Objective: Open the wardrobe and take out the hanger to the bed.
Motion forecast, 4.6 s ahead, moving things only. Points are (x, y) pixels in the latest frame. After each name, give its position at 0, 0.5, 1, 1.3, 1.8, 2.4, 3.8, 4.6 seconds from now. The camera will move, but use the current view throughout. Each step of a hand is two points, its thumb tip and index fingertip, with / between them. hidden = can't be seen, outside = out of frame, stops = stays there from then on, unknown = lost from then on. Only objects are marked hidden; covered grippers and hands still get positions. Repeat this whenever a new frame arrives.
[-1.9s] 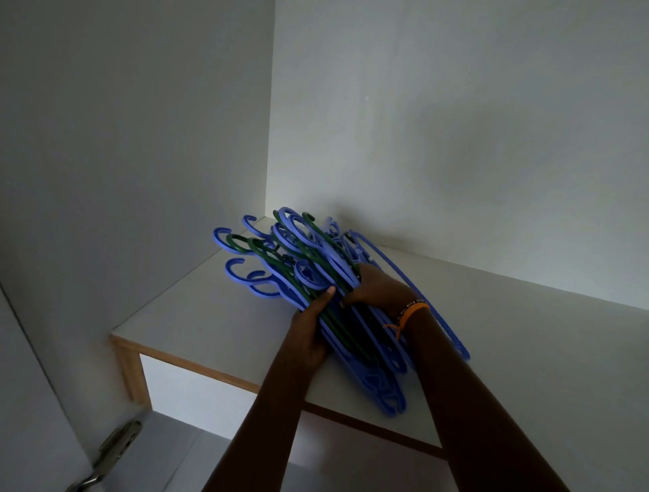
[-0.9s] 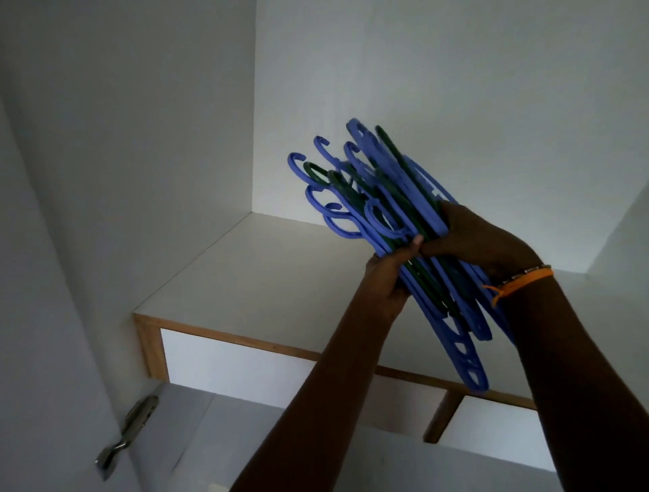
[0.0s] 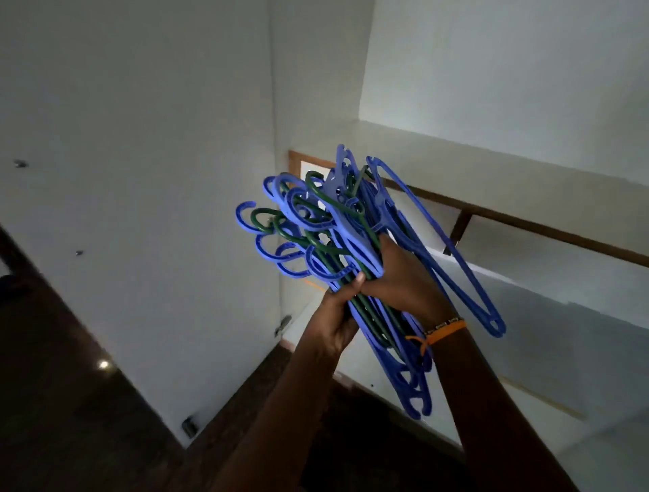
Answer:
bundle of blue and green plastic hangers: (360, 256) (173, 469) outside hidden hidden hidden hidden hidden
left hand: (375, 273)/(371, 264) outside/(212, 456) outside unknown
right hand: (352, 277)/(368, 237) outside/(206, 404) unknown

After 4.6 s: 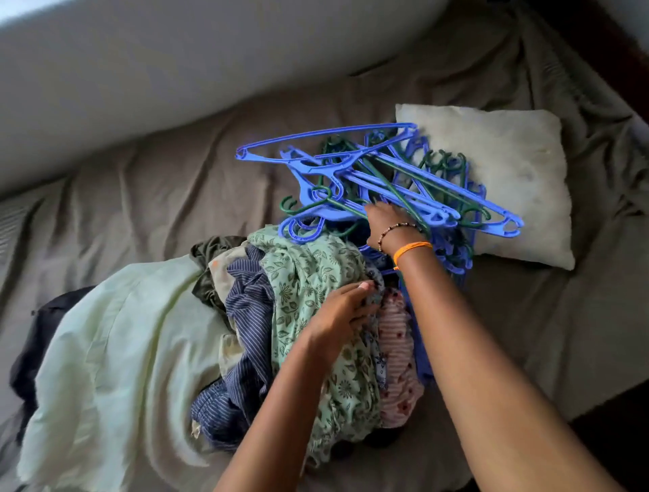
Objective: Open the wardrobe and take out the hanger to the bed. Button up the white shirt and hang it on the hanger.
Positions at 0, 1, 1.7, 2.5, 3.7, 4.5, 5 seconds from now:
bundle of blue and green plastic hangers: (396, 193) (391, 205) stops
off-white button-up shirt: (127, 370) (127, 370) (166, 381) (129, 481) hidden hidden hidden
left hand: (369, 287)/(377, 283) (294, 336)/(288, 326) (107, 434)/(103, 403) (59, 458)/(96, 424) unknown
right hand: (375, 230)/(371, 209) (350, 325)/(342, 312) (194, 452)/(181, 450) outside unknown

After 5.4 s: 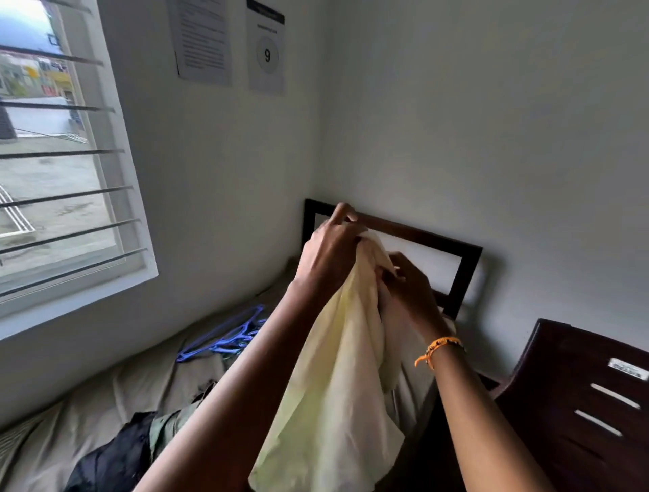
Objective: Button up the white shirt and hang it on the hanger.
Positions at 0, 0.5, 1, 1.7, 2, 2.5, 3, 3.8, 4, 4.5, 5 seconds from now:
off-white button-up shirt: (335, 375) (345, 353) (389, 401) (336, 467) (343, 476) (319, 393) (273, 293) (264, 459) (265, 455) (268, 449) (272, 438)
left hand: (360, 234)/(371, 229) (296, 155)/(292, 173) (234, 161)/(230, 192) (231, 227)/(241, 240) (302, 211)/(304, 238) (259, 165)/(234, 138) (233, 36)/(230, 47) outside/(278, 458) outside/(275, 478) (288, 441)/(283, 442) (275, 396)/(271, 389)
right hand: (377, 270)/(376, 266) (445, 262)/(434, 273) (522, 193)/(530, 213) (444, 268)/(447, 288) (419, 244)/(412, 266) (389, 164)/(412, 161) (363, 80)/(388, 103) (295, 439)/(294, 433) (328, 402)/(323, 400) (339, 389)/(339, 392) (330, 376)/(327, 377)

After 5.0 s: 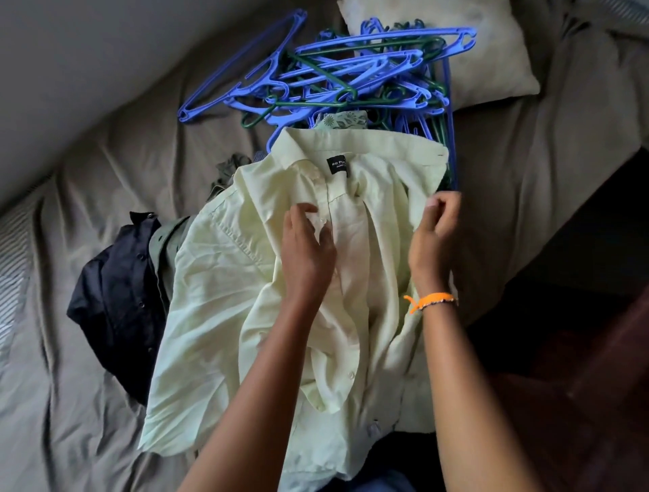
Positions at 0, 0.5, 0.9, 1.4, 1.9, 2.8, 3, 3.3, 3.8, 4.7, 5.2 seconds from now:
off-white button-up shirt: (319, 289) (323, 289) (331, 288) (329, 292) (317, 290) (319, 299) (316, 299) (314, 296) (318, 293) (319, 291) (321, 305)
left hand: (324, 225)/(316, 213) (389, 224)/(385, 232) (447, 166)/(438, 188) (339, 198)/(353, 182) (331, 272)/(329, 273) (346, 275)/(348, 278) (343, 275)/(347, 281) (345, 270)/(351, 281) (339, 279)/(353, 281) (341, 358)/(338, 357) (356, 379)/(352, 384)
right hand: (434, 202)/(426, 202) (435, 191)/(437, 208) (430, 223)/(446, 198) (347, 388)/(348, 372) (357, 256)/(367, 247) (359, 279)/(361, 280) (364, 276)/(357, 282) (352, 275)/(356, 276) (360, 277)/(364, 280) (382, 348)/(385, 349) (365, 377)/(374, 372)

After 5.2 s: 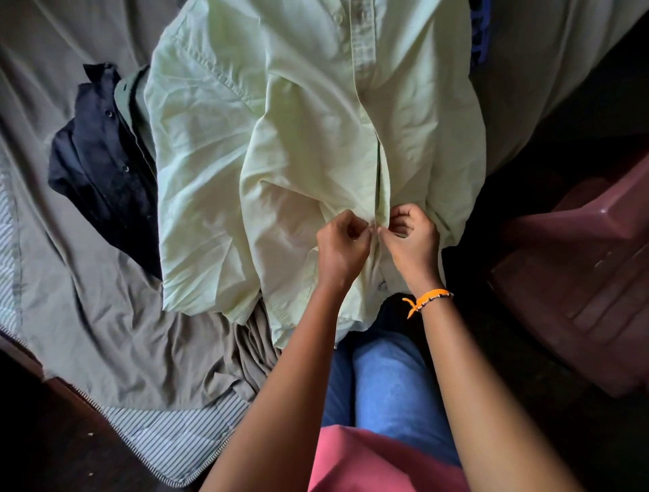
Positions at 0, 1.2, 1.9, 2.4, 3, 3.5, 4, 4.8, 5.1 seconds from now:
off-white button-up shirt: (324, 152) (323, 165) (320, 169) (321, 172) (315, 177) (317, 205) (311, 221) stops
left hand: (368, 228)/(363, 234) (367, 233)/(370, 233) (367, 234)/(373, 235) (368, 242)/(370, 239) (347, 273)/(329, 254) (349, 306)/(348, 300) (358, 290)/(361, 276) (365, 274)/(365, 278) (363, 276)/(364, 279)
right hand: (377, 228)/(386, 218) (376, 235)/(387, 222) (374, 233)/(376, 231) (371, 243)/(372, 240) (368, 268)/(385, 252) (410, 270)/(410, 271) (386, 278)/(390, 276) (370, 274)/(373, 275) (368, 276)/(369, 277)

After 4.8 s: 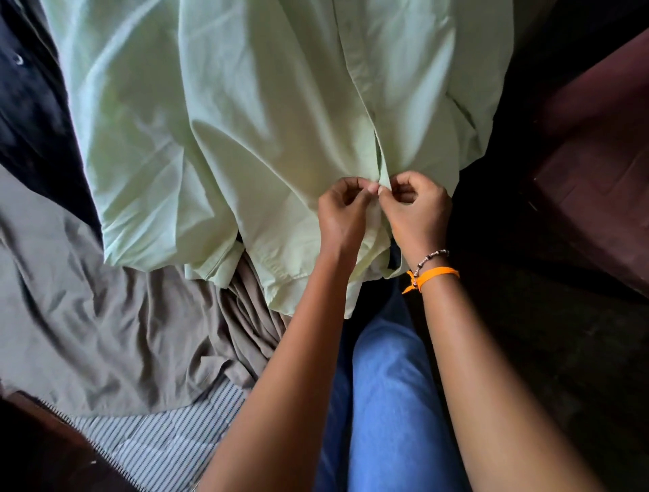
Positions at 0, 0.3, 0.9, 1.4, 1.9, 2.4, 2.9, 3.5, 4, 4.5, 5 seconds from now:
off-white button-up shirt: (294, 117) (292, 116) (293, 125) (294, 125) (295, 114) (294, 105) (294, 99) (293, 101) (292, 107) (293, 107) (293, 120)
left hand: (373, 191)/(374, 192) (371, 190)/(373, 191) (369, 195)/(385, 196) (374, 186)/(379, 196) (374, 192)/(378, 195) (356, 123)/(355, 113) (356, 112)/(357, 118) (362, 118)/(366, 123) (369, 120)/(375, 125) (376, 111)/(373, 123) (346, 179)/(363, 176)
right hand: (380, 187)/(384, 188) (377, 190)/(379, 190) (373, 191)/(380, 187) (385, 191)/(383, 190) (380, 145)/(394, 129) (387, 107)/(390, 115) (381, 110)/(380, 113) (375, 118)/(375, 116) (382, 114)/(378, 111) (370, 118)/(375, 115) (393, 169)/(404, 166)

